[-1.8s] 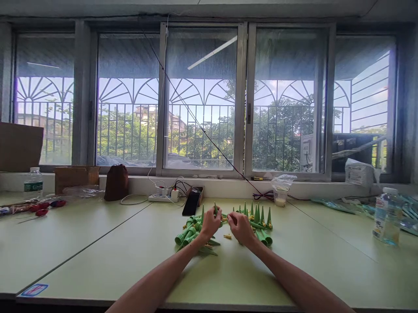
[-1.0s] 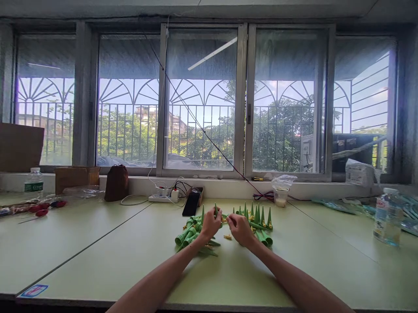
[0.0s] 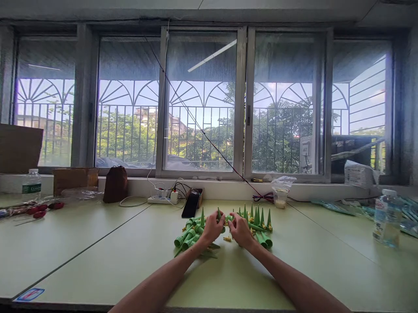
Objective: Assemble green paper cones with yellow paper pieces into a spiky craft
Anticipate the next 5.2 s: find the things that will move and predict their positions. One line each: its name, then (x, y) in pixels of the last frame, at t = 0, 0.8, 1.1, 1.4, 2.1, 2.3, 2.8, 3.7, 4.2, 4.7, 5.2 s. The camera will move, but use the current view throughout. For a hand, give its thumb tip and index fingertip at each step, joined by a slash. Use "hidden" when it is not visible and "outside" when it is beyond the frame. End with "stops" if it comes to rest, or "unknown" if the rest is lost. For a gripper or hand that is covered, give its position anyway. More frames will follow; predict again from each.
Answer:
right hand: (229, 220)/(228, 215) (228, 221)/(226, 226) (228, 222)/(225, 227) (228, 224)/(226, 230) stops

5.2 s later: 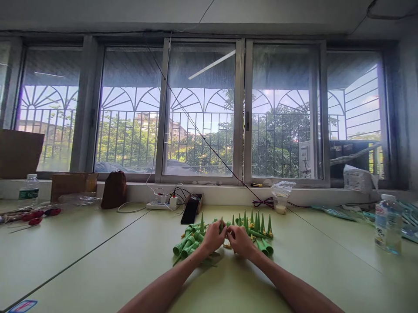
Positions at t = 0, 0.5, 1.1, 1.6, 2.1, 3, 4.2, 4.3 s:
left hand: (226, 227)/(226, 230) (226, 228)/(227, 231) (226, 229)/(227, 232) (225, 227)/(226, 232) (226, 221)/(225, 230) (223, 217)/(223, 226) stops

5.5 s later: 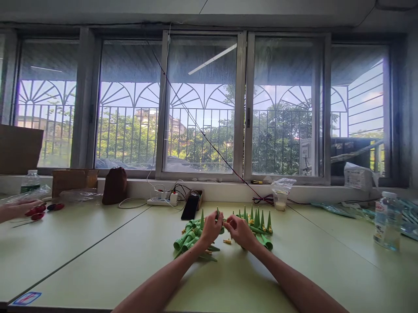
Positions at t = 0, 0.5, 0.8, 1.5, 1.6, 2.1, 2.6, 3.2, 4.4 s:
right hand: (225, 223)/(227, 227) (227, 227)/(229, 233) (226, 226)/(231, 234) (226, 227)/(231, 236) (226, 227)/(231, 236) (226, 226)/(230, 236) (226, 229)/(225, 232) (226, 223)/(230, 233) (228, 227)/(230, 233)

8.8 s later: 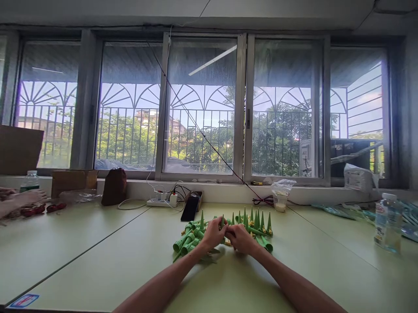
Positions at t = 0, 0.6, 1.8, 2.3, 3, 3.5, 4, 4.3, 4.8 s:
right hand: (225, 233)/(226, 242) (225, 233)/(227, 243) (228, 235)/(226, 243) (227, 232)/(227, 238) (227, 223)/(230, 233) (224, 226)/(233, 235) (221, 229)/(230, 237) (222, 229)/(230, 237) (225, 233)/(232, 238)

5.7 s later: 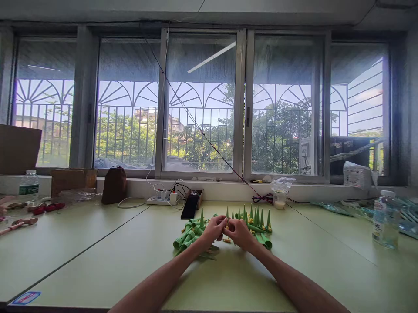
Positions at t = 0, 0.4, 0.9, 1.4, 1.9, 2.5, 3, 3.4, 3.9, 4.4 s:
green paper cone: (227, 215) (226, 215) (224, 215) (223, 215) (222, 212) (229, 216) (234, 213) (241, 206) (254, 207) hidden
left hand: (230, 218)/(228, 225) (230, 219)/(228, 224) (229, 217)/(226, 221) (226, 217)/(225, 221) (224, 213)/(224, 216) (230, 222)/(232, 224) (231, 219)/(232, 219) (228, 219)/(230, 217) (228, 219)/(230, 219) (229, 220)/(230, 222)
right hand: (224, 228)/(231, 234) (225, 228)/(232, 234) (225, 227)/(230, 233) (225, 224)/(232, 233) (226, 219)/(228, 223) (231, 213)/(229, 217) (236, 208)/(235, 214) (247, 202)/(244, 205) (255, 198)/(255, 206) (251, 204)/(252, 211)

